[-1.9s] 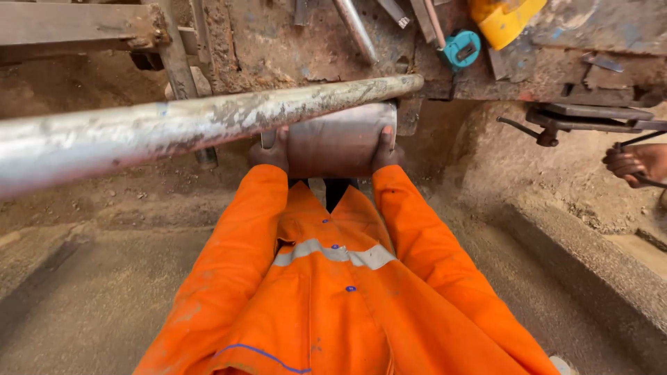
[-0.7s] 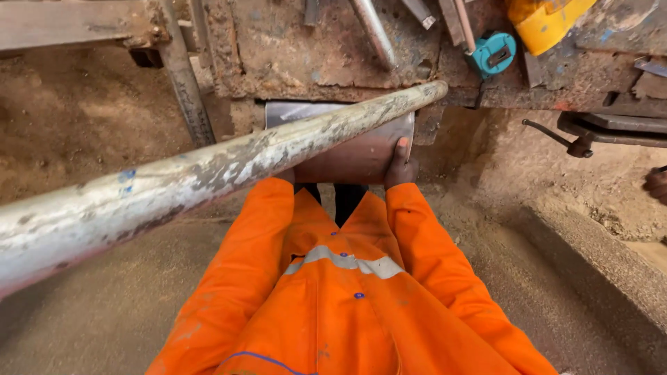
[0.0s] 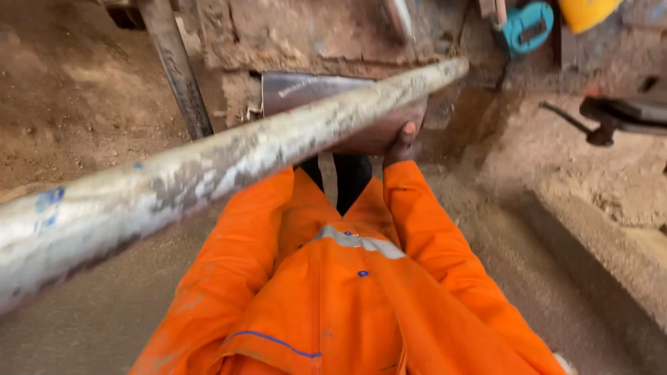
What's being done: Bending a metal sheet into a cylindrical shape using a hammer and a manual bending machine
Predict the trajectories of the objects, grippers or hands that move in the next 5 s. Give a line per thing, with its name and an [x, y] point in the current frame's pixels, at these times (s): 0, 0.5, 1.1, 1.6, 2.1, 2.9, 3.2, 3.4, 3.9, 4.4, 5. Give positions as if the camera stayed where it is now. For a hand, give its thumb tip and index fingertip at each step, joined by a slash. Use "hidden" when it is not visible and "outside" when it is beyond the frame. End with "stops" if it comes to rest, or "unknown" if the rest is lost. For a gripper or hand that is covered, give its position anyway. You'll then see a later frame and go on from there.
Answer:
rolled metal sheet cylinder: [349, 125] [344, 143] [342, 135] [338, 177] [330, 145] [324, 188] [290, 229] [279, 262] outside [254, 351] [244, 311]
left hand: [209, 184]/[200, 194] [255, 144]/[248, 158] [280, 119]/[273, 136] [275, 172]/[275, 202] [280, 151]/[274, 164] [295, 195]/[284, 198] [238, 213]/[238, 216] [216, 240]/[207, 236] [86, 342]/[130, 270] [158, 281]/[183, 291] [180, 293]/[189, 293]
right hand: [402, 128]/[400, 139] [406, 134]/[397, 147] [408, 133]/[391, 148] [417, 169]/[404, 190] [383, 161]/[377, 169] [383, 177]/[380, 179] [312, 252]/[321, 261] [267, 312]/[288, 322] outside outside outside/[314, 353]

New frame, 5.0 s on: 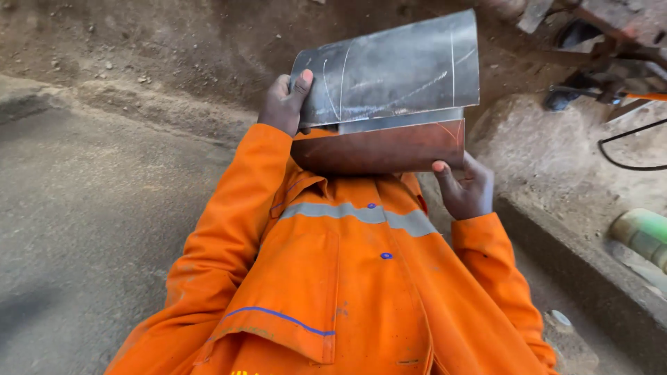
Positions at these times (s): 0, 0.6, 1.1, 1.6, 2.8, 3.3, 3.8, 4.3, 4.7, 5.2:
rolled metal sheet cylinder: [384, 96] [496, 63] [539, 10] outside outside outside outside outside outside outside
left hand: [308, 73]/[296, 95] outside/[429, 24] outside outside/[491, 1] outside outside outside outside outside outside
right hand: [438, 163]/[437, 160] [521, 140]/[497, 151] [571, 88]/[540, 99] [635, 46]/[623, 53] [641, 31]/[628, 45] [655, 18]/[637, 36] [661, 17]/[639, 34] [646, 24]/[626, 44] [641, 24]/[620, 44] [618, 39]/[609, 63]

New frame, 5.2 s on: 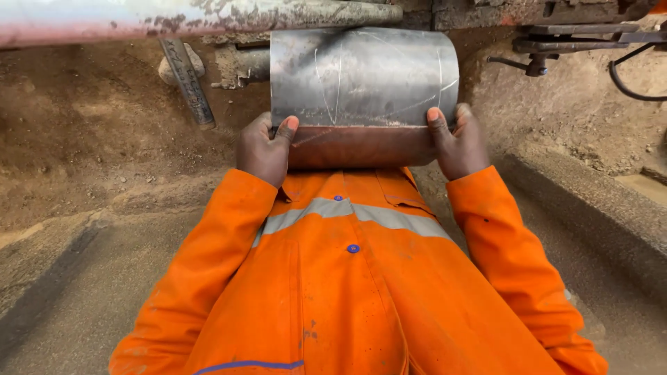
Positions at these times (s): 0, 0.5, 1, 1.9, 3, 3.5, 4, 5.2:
left hand: [290, 111]/[284, 135] [295, 112]/[285, 135] [292, 113]/[286, 136] [295, 107]/[290, 111] [366, 81]/[369, 50] [384, 102]/[368, 51] [385, 133]/[366, 61] [383, 114]/[368, 62]
right hand: [435, 109]/[445, 122] [435, 110]/[446, 126] [431, 111]/[439, 128] [441, 97]/[449, 105] [371, 114]/[376, 54] [368, 123]/[373, 49] [373, 146]/[369, 65] [364, 118]/[366, 58]

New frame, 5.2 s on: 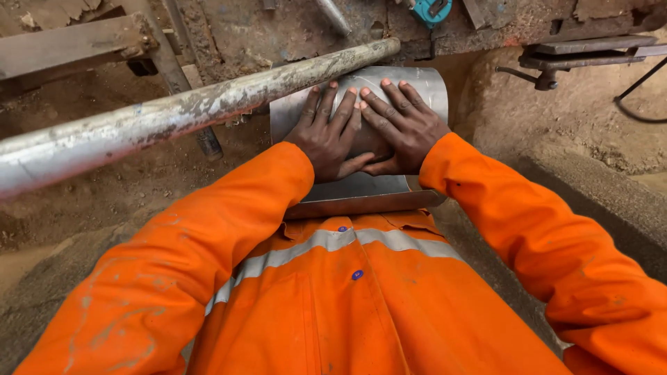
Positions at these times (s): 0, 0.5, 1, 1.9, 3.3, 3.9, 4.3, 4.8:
rolled metal sheet cylinder: [360, 141] [359, 142] [360, 146] [360, 152] [360, 157] [359, 150] stops
left hand: [376, 155]/[359, 108] [379, 150]/[359, 99] [375, 131]/[356, 88] [355, 153]/[349, 132] [342, 154]/[345, 134] [350, 151]/[340, 123] [351, 155]/[344, 127] [351, 155]/[343, 130]
right hand: [358, 159]/[357, 105] [365, 163]/[360, 102] [372, 163]/[363, 79] [364, 154]/[361, 141] [350, 132]/[354, 125] [356, 150]/[352, 137] [357, 155]/[353, 141] [354, 157]/[354, 148]

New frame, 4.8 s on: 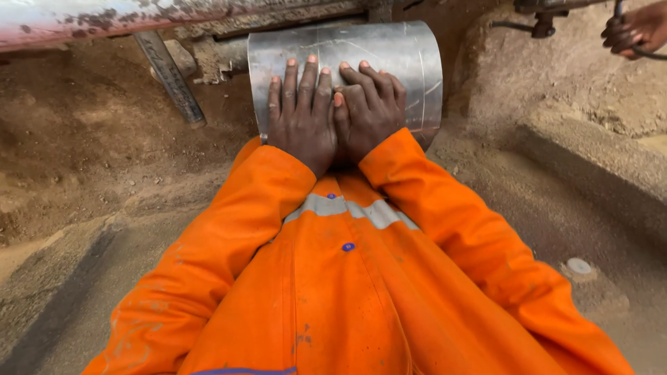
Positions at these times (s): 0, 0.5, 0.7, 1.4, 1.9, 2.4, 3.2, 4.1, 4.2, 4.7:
rolled metal sheet cylinder: [344, 92] [347, 84] [347, 83] [347, 70] [347, 62] [346, 67] [350, 102] [385, 169] [375, 157] [392, 138]
left hand: [337, 98]/[327, 71] [338, 96]/[327, 72] [338, 90]/[328, 70] [339, 94]/[331, 70] [335, 94]/[328, 67] [335, 91]/[327, 64] [334, 94]/[326, 71] [316, 229]/[323, 189] [321, 193]/[321, 186] [386, 226]/[376, 222]
right hand: [340, 97]/[340, 90] [339, 94]/[347, 100] [337, 88]/[344, 93] [336, 97]/[339, 93] [333, 91]/[337, 90] [334, 88]/[337, 85] [430, 139]/[425, 130] [372, 240]/[393, 228] [370, 229]/[393, 216] [402, 218]/[410, 217]

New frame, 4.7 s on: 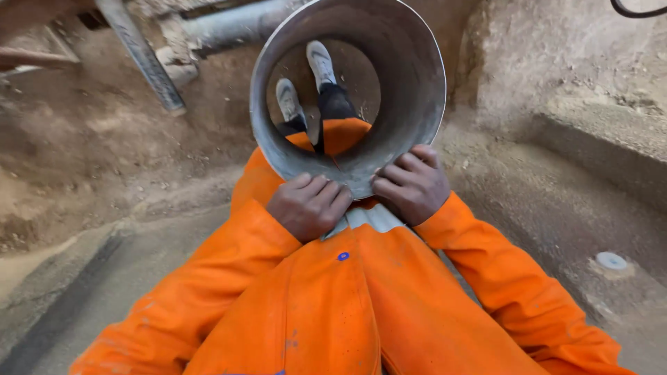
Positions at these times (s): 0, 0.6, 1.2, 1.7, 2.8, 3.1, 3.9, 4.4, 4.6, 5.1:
rolled metal sheet cylinder: [349, 96] [344, 123] [340, 112] [305, 89] [345, 104] [298, 105] [284, 53] [274, 45] [275, 47] [287, 50]
left hand: [349, 195]/[340, 194] [346, 218]/[348, 211] [344, 206]/[344, 205] [318, 205]/[294, 201] [272, 239]/[272, 213] [223, 174]/[241, 174] [217, 60]/[231, 91] [204, 23]/[205, 67] [207, 31]/[223, 71] [227, 60]/[234, 90]
right hand: [368, 187]/[380, 189] [375, 199]/[385, 208] [372, 189]/[386, 198] [358, 186]/[374, 178] [452, 108]/[434, 118] [399, 120]/[395, 145] [345, 18]/[354, 47] outside/[344, 27] [327, 1]/[339, 47] [345, 30]/[348, 54]

